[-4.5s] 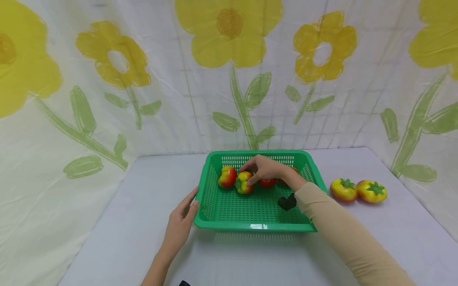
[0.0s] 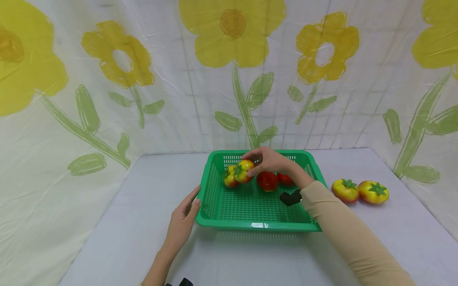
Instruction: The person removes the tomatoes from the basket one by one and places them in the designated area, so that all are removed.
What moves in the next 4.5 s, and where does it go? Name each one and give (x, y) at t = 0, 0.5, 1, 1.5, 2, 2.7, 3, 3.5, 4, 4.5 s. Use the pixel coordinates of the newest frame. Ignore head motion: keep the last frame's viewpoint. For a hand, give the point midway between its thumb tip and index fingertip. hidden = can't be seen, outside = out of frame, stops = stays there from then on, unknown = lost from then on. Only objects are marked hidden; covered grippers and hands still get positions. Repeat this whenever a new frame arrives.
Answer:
yellow-red tomato with green stem: (243, 172) (243, 169) (243, 166) (247, 157) (258, 157) (285, 163) (295, 167) (308, 179) (319, 183) (333, 189)
right hand: (241, 166) (241, 165) (241, 161) (247, 152) (257, 153) (287, 159) (297, 164) (312, 176) (324, 181) (339, 187)

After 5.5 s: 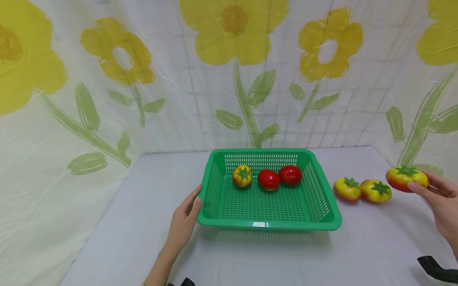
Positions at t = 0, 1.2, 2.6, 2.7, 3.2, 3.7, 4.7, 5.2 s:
yellow-red tomato with green stem: (406, 179) (414, 192) (407, 196) (406, 196) (403, 194) stops
right hand: (410, 176) (421, 188) (417, 193) (416, 193) (413, 194) (414, 195) (419, 189) (422, 187)

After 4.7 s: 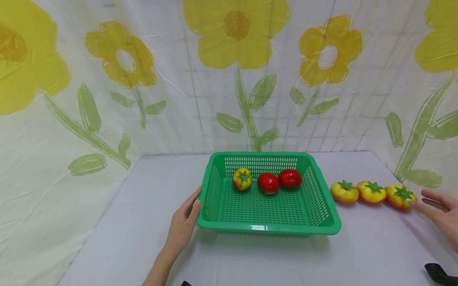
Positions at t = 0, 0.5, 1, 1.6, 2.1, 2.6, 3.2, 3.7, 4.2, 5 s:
right hand: (418, 194) (421, 191) (419, 189) (400, 186) (376, 189) (363, 192) (344, 192) (316, 187) (294, 168) (270, 159)

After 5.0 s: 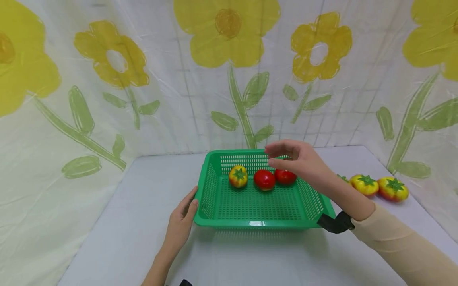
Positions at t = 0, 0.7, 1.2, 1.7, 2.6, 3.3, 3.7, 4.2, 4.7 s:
right hand: (265, 156) (251, 155) (240, 156) (236, 161) (236, 172) (235, 179) stops

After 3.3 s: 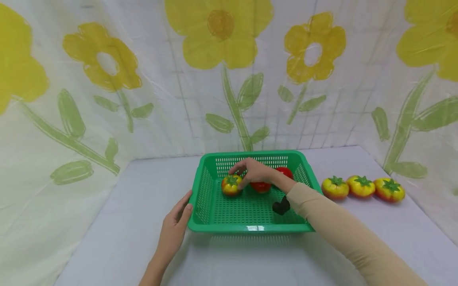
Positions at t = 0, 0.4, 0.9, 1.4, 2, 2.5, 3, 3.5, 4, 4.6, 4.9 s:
yellow-red tomato with green stem: (232, 185) (232, 187) (232, 187) (232, 188) (232, 188) (232, 189) (232, 188) (231, 187) (231, 180) (232, 174) (233, 171)
right hand: (230, 182) (230, 184) (230, 184) (230, 185) (231, 185) (231, 185) (230, 185) (229, 184) (230, 177) (231, 171) (232, 168)

